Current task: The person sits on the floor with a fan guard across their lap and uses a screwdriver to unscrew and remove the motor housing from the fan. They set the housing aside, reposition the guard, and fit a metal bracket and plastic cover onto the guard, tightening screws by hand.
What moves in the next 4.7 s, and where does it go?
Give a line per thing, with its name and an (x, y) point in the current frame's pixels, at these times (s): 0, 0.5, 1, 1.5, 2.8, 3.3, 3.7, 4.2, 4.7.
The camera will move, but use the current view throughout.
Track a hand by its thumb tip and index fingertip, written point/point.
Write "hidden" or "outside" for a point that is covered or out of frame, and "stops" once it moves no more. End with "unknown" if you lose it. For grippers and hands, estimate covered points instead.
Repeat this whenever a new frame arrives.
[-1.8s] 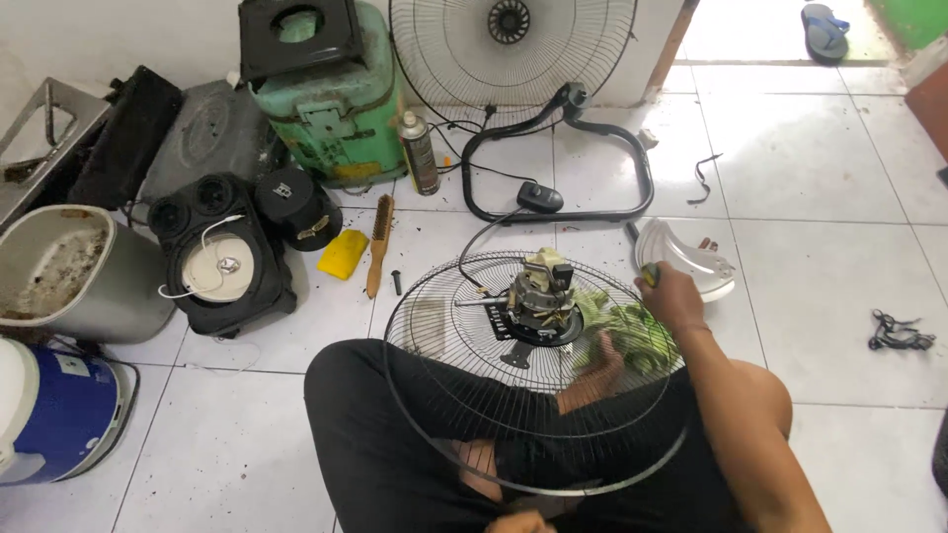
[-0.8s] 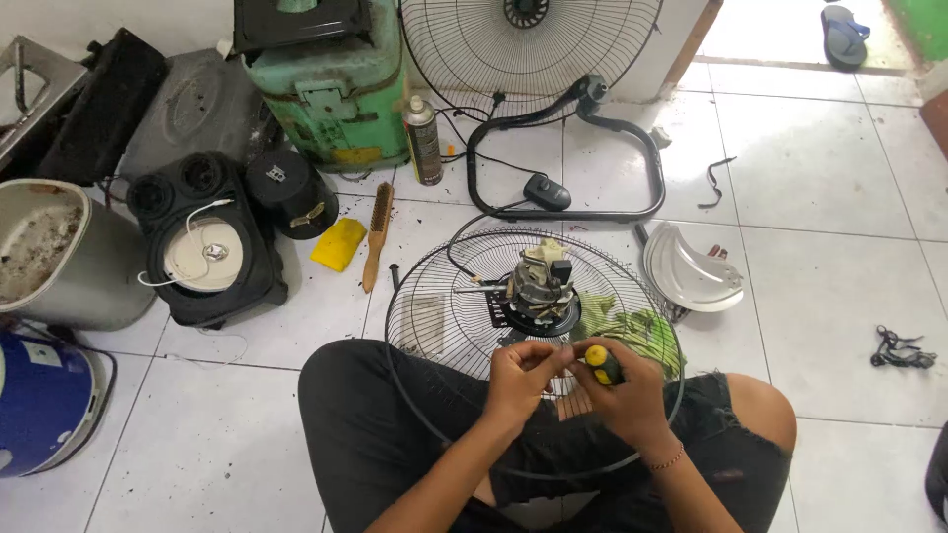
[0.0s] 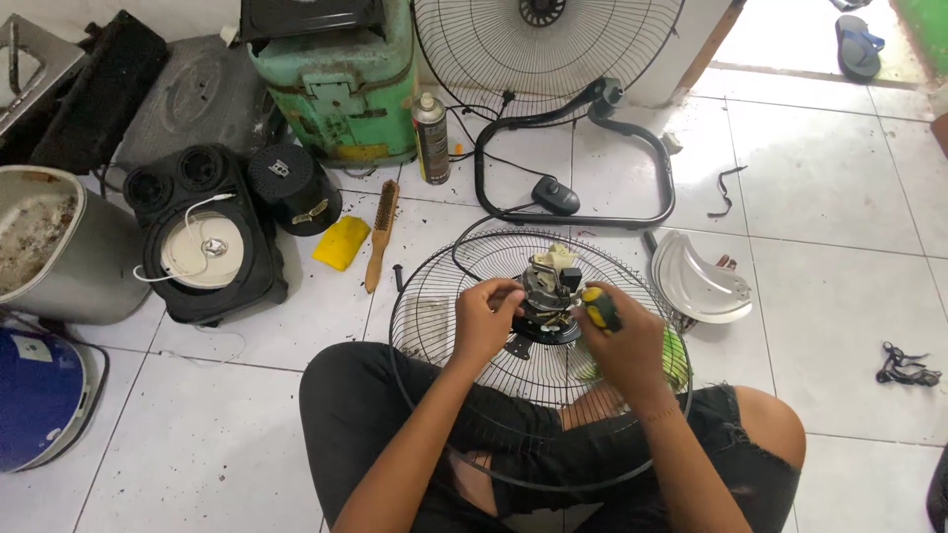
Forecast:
yellow and black screwdriver: (597, 308) (573, 303) (586, 214) (602, 273) (648, 318) (655, 311) (629, 232) (577, 240) (580, 244)
left hand: (520, 293)/(522, 290) (524, 301)/(523, 296) (537, 319)/(536, 315) (545, 280)/(547, 271) (540, 293)/(549, 279) (541, 301)/(544, 282) (551, 296)/(541, 281) (553, 301)/(545, 281) (553, 302)/(545, 289)
right hand: (573, 309)/(588, 287) (552, 307)/(568, 285) (559, 217)/(578, 209) (576, 281)/(591, 267) (620, 318)/(628, 312) (630, 309)/(639, 303) (622, 226)/(635, 199) (558, 246)/(579, 208) (572, 230)/(594, 204)

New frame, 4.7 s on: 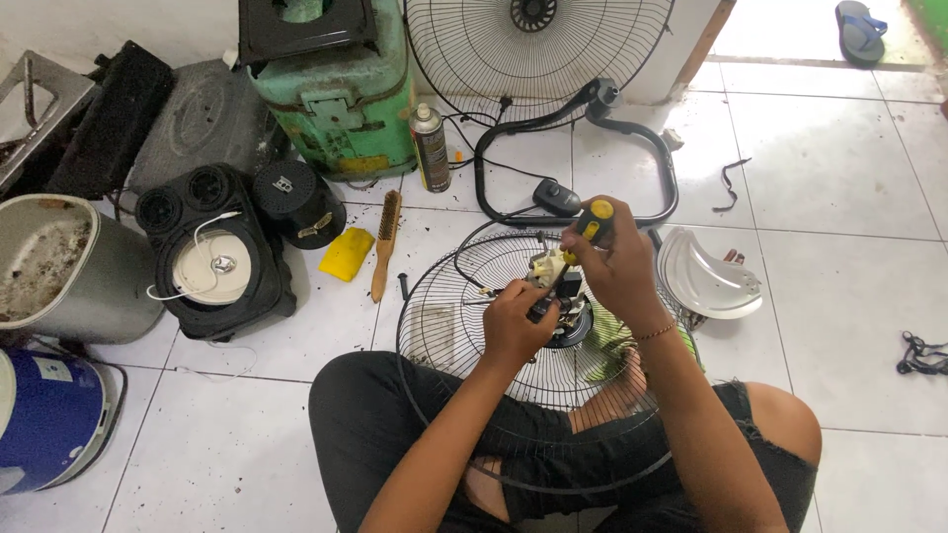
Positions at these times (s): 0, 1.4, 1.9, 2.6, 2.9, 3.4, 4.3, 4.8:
right hand: (567, 234)/(587, 207) (565, 222)/(580, 181) (572, 222)/(572, 186) (547, 227)/(565, 193) (550, 224)/(558, 191) (546, 234)/(547, 193) (561, 226)/(591, 180) (561, 225)/(569, 195)

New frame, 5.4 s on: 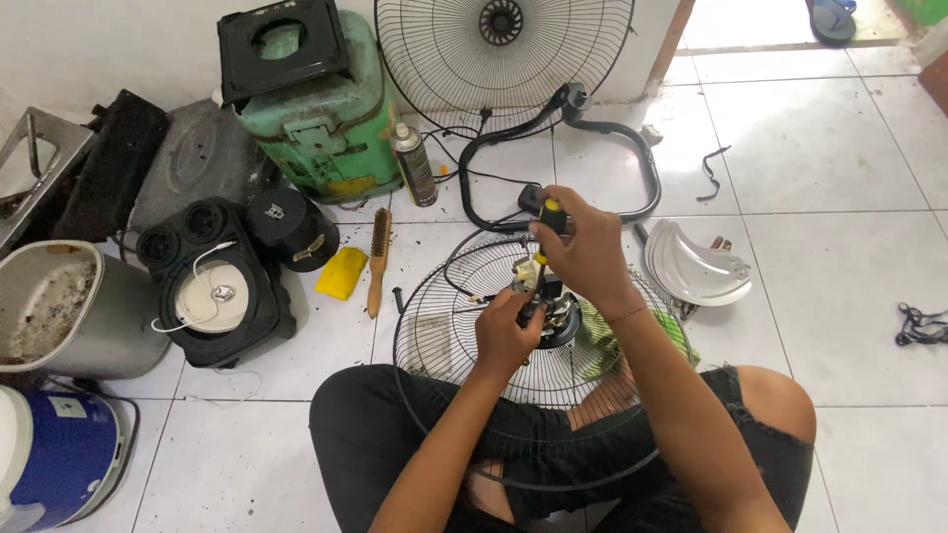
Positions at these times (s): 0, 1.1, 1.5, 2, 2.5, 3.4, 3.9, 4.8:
yellow and black screwdriver: (544, 246) (545, 247) (537, 257) (548, 254) (543, 251) (675, 301) (608, 290) (603, 285)
left hand: (541, 310)/(532, 300) (540, 311)/(534, 296) (541, 313)/(534, 298) (537, 314)/(531, 302) (540, 313)/(531, 299) (539, 313)/(534, 299) (545, 313)/(534, 299) (488, 298)/(483, 302)
right hand: (530, 228)/(537, 197) (538, 226)/(539, 201) (540, 235)/(524, 205) (545, 231)/(548, 202) (543, 241)/(531, 206) (682, 276)/(660, 281) (607, 306)/(604, 295) (612, 302)/(600, 295)

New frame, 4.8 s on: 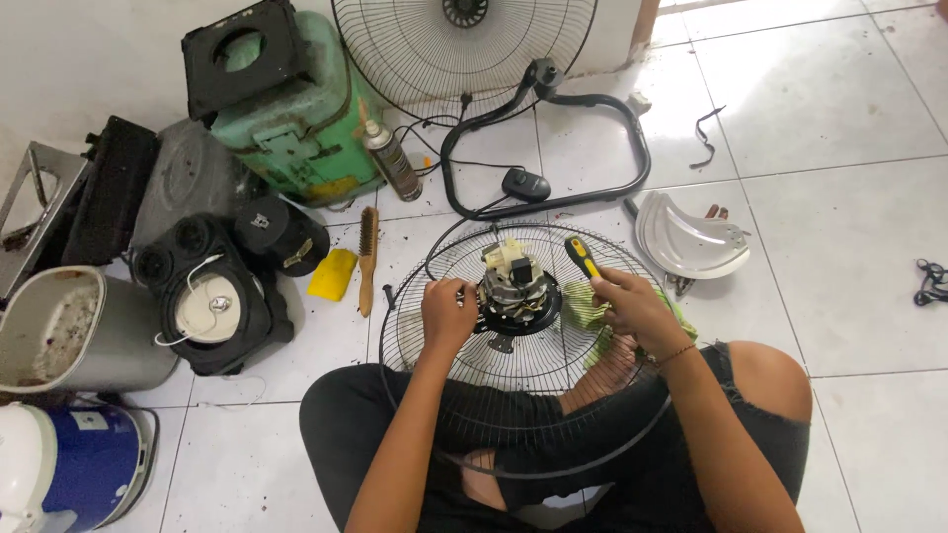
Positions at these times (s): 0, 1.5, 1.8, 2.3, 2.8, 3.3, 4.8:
yellow and black screwdriver: (587, 264) (582, 448) (598, 250) (562, 261) (579, 251) (583, 265) (559, 275)
left hand: (473, 285)/(469, 288) (474, 289)/(471, 291) (476, 288)/(472, 290) (477, 287)/(473, 289) (473, 280)/(463, 269) (513, 302)/(507, 287) (511, 302)/(508, 287)
right hand: (595, 281)/(586, 274) (547, 374)/(569, 372) (578, 272)/(592, 259) (575, 282)/(573, 266) (590, 271)/(592, 260) (582, 290)/(570, 292) (571, 296)/(562, 308)

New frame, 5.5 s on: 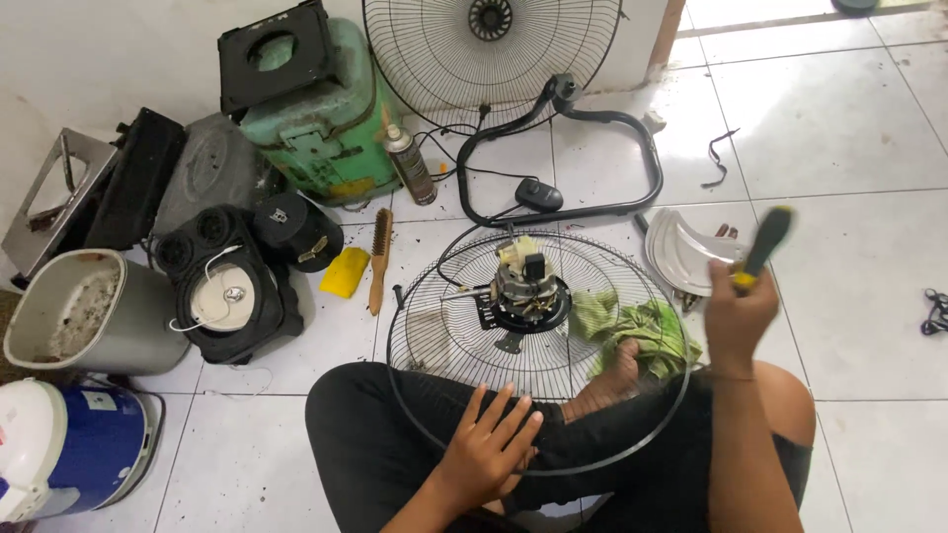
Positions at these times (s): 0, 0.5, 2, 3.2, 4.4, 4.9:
yellow and black screwdriver: (752, 262) (823, 277) (691, 268) (613, 306) (665, 325) (772, 324)
wire fan guard with motor: (533, 318) (523, 262) (521, 245) stops
left hand: (529, 452)/(537, 416) (484, 347)/(498, 302) (375, 268)/(393, 262) (397, 347)/(387, 340) (309, 401)/(302, 382) (508, 361)/(503, 328)
right hand: (718, 262)/(726, 276) (778, 266)/(792, 266) (686, 280)/(692, 277) (623, 337)/(632, 327) (706, 331)/(714, 333) (765, 340)/(802, 362)

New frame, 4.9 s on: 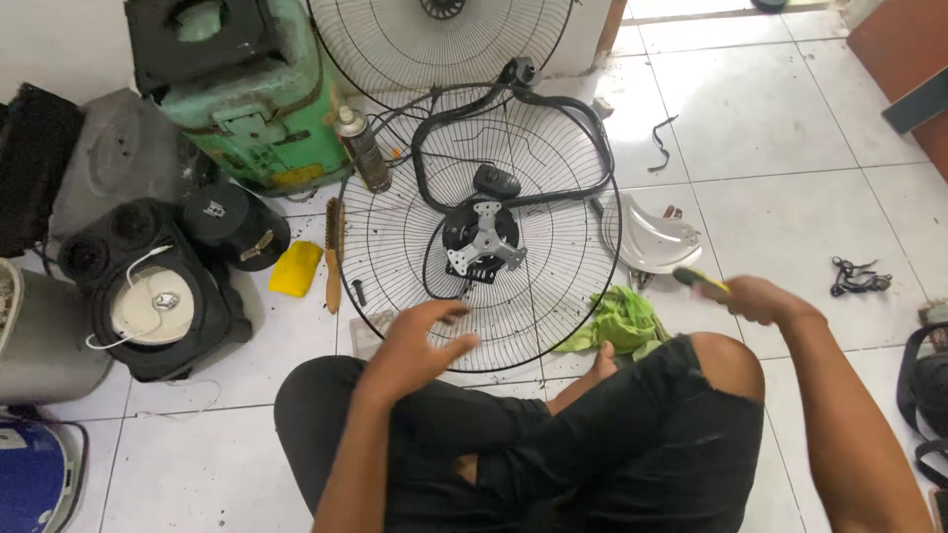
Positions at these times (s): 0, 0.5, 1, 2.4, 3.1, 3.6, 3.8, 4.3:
yellow and black screwdriver: (707, 284) (585, 280) (586, 295) hidden hidden hidden hidden hidden
wire fan guard with motor: (480, 232) (480, 232) (475, 216) (476, 208) stops
curved silver fan blade: (653, 237) (653, 237) (651, 217) (522, 277) (495, 280) stops
left hand: (477, 341)/(468, 308) (518, 375)/(505, 331) (489, 352)/(474, 328) (470, 303)/(463, 298) (485, 299)/(487, 308) (487, 302)/(483, 320) (489, 299)/(488, 313) (440, 313)/(423, 285)
right hand: (693, 299)/(723, 315) (608, 293)/(612, 294) (683, 217)/(705, 223) (534, 247)/(543, 208) (511, 293)/(530, 291) (514, 301)/(525, 295) (522, 266)/(533, 263) (522, 265)/(517, 259)

